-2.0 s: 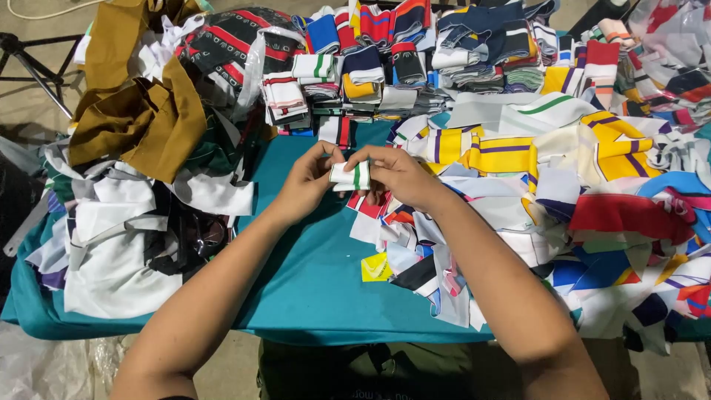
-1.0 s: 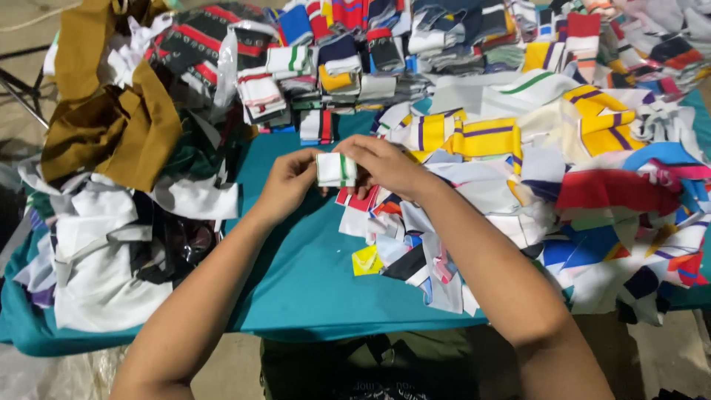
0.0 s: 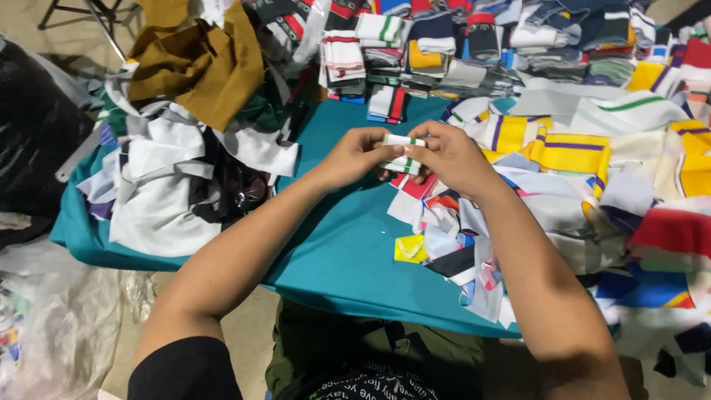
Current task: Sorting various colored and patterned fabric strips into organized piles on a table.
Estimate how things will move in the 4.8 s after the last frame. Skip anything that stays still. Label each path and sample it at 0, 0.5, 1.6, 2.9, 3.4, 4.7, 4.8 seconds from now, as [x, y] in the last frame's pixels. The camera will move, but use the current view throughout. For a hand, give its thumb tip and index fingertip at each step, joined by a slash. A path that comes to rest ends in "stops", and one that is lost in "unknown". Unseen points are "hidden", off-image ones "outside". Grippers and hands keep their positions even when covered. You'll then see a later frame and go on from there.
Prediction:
white fabric strip with green stripe: [402, 154] [406, 149] [410, 127] [380, 101] [372, 99] [394, 98] [394, 98]
red fabric strip with white stripes: [414, 186] [414, 186] [414, 186] [414, 186] [414, 186] [452, 154] [456, 151]
left hand: [399, 148]/[402, 152] [400, 154]/[403, 151] [393, 132]/[390, 136] [369, 125]/[381, 119] [363, 119]/[365, 108] [444, 186]/[445, 170] [451, 188]/[456, 175]
right hand: [409, 150]/[408, 139] [408, 157]/[409, 139] [424, 132]/[423, 125] [389, 107]/[385, 97] [382, 130]/[374, 99] [470, 144]/[467, 134] [471, 145]/[467, 134]

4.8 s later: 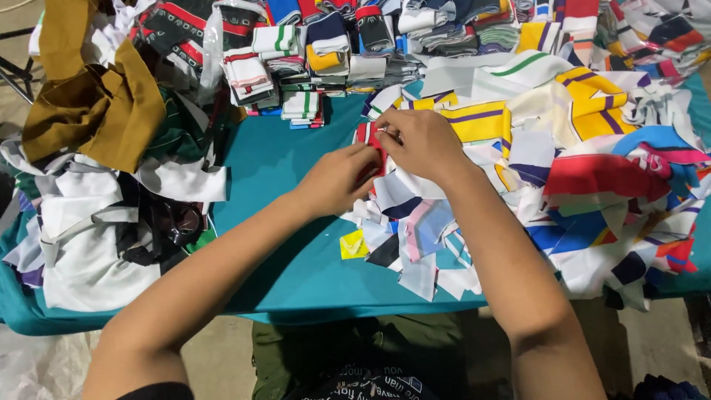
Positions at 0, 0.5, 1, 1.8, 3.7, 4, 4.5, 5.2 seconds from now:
yellow and white strip with purple stripe: [425, 103] [425, 103] [425, 103] [425, 103] [425, 103] [425, 103] [425, 103] [431, 128]
red fabric strip with white stripes: [371, 144] [367, 146] [372, 148] [395, 169] stops
left hand: [377, 180]/[379, 166] [381, 172]/[378, 168] [371, 160]/[379, 145] [474, 239]/[488, 243] [408, 154]/[409, 143] [407, 154]/[410, 141] [479, 190]/[477, 186] [400, 130]/[411, 107]
right hand: [383, 135]/[378, 126] [386, 136]/[378, 128] [385, 130]/[384, 117] [471, 167]/[466, 153] unknown

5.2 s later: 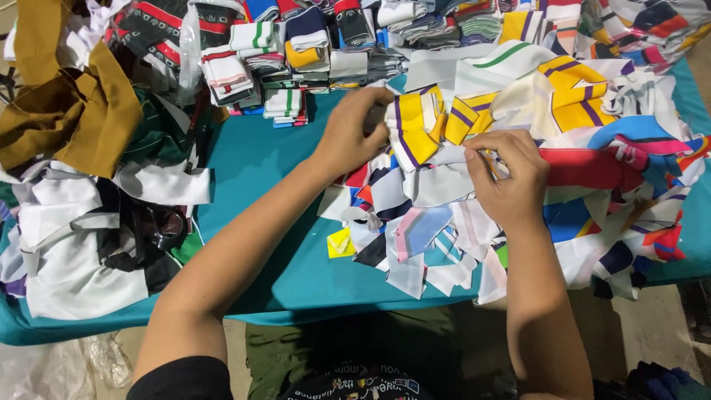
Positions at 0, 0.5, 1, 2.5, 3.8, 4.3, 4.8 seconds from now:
yellow and white strip with purple stripe: [413, 124] [408, 129] [407, 127] [363, 163] [249, 250] [65, 242] [269, 212]
left hand: [381, 127]/[390, 104] [388, 130]/[397, 124] [397, 119]/[407, 104] [329, 168]/[335, 137] [226, 262]/[267, 272] outside [338, 209]/[358, 160]
right hand: [469, 145]/[465, 148] [468, 146]/[466, 150] [469, 147]/[467, 150] [467, 146]/[466, 146] [469, 147]/[469, 149] [465, 145]/[469, 145] [438, 140]/[466, 88]

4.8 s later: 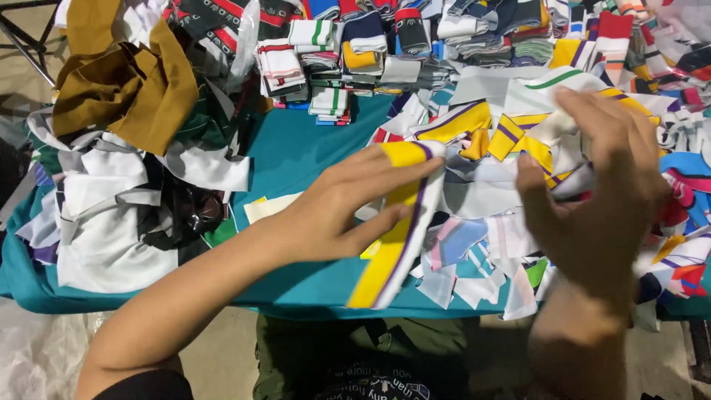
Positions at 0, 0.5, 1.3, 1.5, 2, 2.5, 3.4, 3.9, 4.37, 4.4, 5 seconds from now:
yellow and white strip with purple stripe: [402, 206] [378, 200] [376, 229] [374, 236] stops
left hand: [404, 209]/[435, 164] [372, 148]/[388, 133] [406, 192]/[403, 164] [395, 195]/[398, 163] [405, 196]/[412, 163] [402, 188]/[400, 182] [387, 202]/[384, 186] [316, 88]/[329, 104] [342, 64]/[334, 106] [343, 65]/[334, 107] [337, 81]/[333, 111]
right hand: [517, 154]/[554, 106] [378, 150]/[372, 129] [352, 171]/[348, 135] [349, 174]/[348, 138] [355, 166]/[367, 112] [337, 105]/[349, 150] [345, 99]/[351, 138] [330, 197]/[341, 191] [332, 191]/[334, 159] [331, 191]/[332, 158] [354, 198]/[348, 166]

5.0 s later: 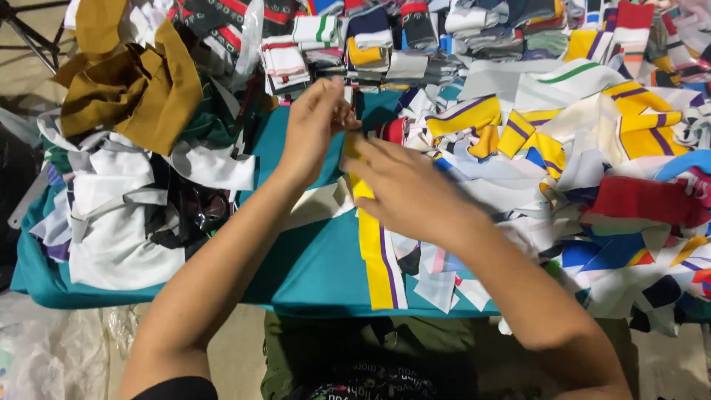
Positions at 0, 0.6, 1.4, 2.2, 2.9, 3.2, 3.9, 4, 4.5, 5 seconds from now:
yellow and white strip with purple stripe: [373, 233] [373, 233] [373, 233] [373, 233] [373, 233] [372, 222] [373, 228] [372, 220] [375, 213] [365, 207]
left hand: [341, 85]/[337, 115] [382, 164]/[377, 161] [394, 172]/[388, 166] [385, 167]/[381, 170] [377, 168]/[370, 155] [371, 156]/[366, 155] [389, 166]/[396, 160] [369, 143]/[371, 143] [382, 159]/[383, 167] [365, 137]/[366, 154]
right hand: [359, 202]/[353, 170] [427, 162]/[405, 158] [431, 130]/[411, 102] [416, 197]/[409, 170] [402, 145]/[387, 134] [413, 149]/[404, 157] [376, 170]/[378, 138] [377, 172]/[379, 154] [390, 132]/[383, 125] [378, 155]/[380, 135]

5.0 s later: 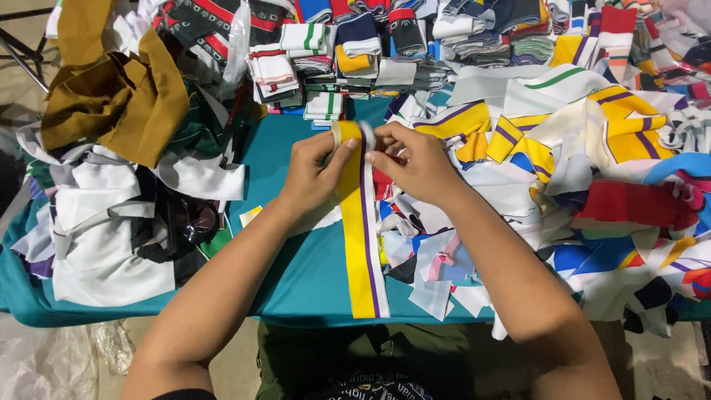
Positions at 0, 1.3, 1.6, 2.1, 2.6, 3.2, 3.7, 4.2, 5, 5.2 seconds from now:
yellow and white strip with purple stripe: [358, 211] [357, 162] [347, 159] [352, 169] [366, 183] [335, 207] [329, 170] [347, 180] stops
left hand: [356, 141]/[358, 157] [329, 142]/[307, 133] [411, 220]/[420, 215] [419, 352]/[449, 310] [366, 176]/[376, 156] [358, 172]/[366, 175] [312, 145]/[303, 163] [356, 170]/[348, 184] [349, 159]/[320, 182] [347, 159]/[323, 182]
right hand: [370, 158]/[371, 138] [367, 165]/[361, 172] [358, 179]/[360, 175] [361, 180]/[356, 168] [371, 188]/[352, 191] [367, 182]/[347, 178] [362, 185]/[352, 186] [364, 185]/[352, 182] [360, 134]/[386, 174] [358, 152]/[356, 150]

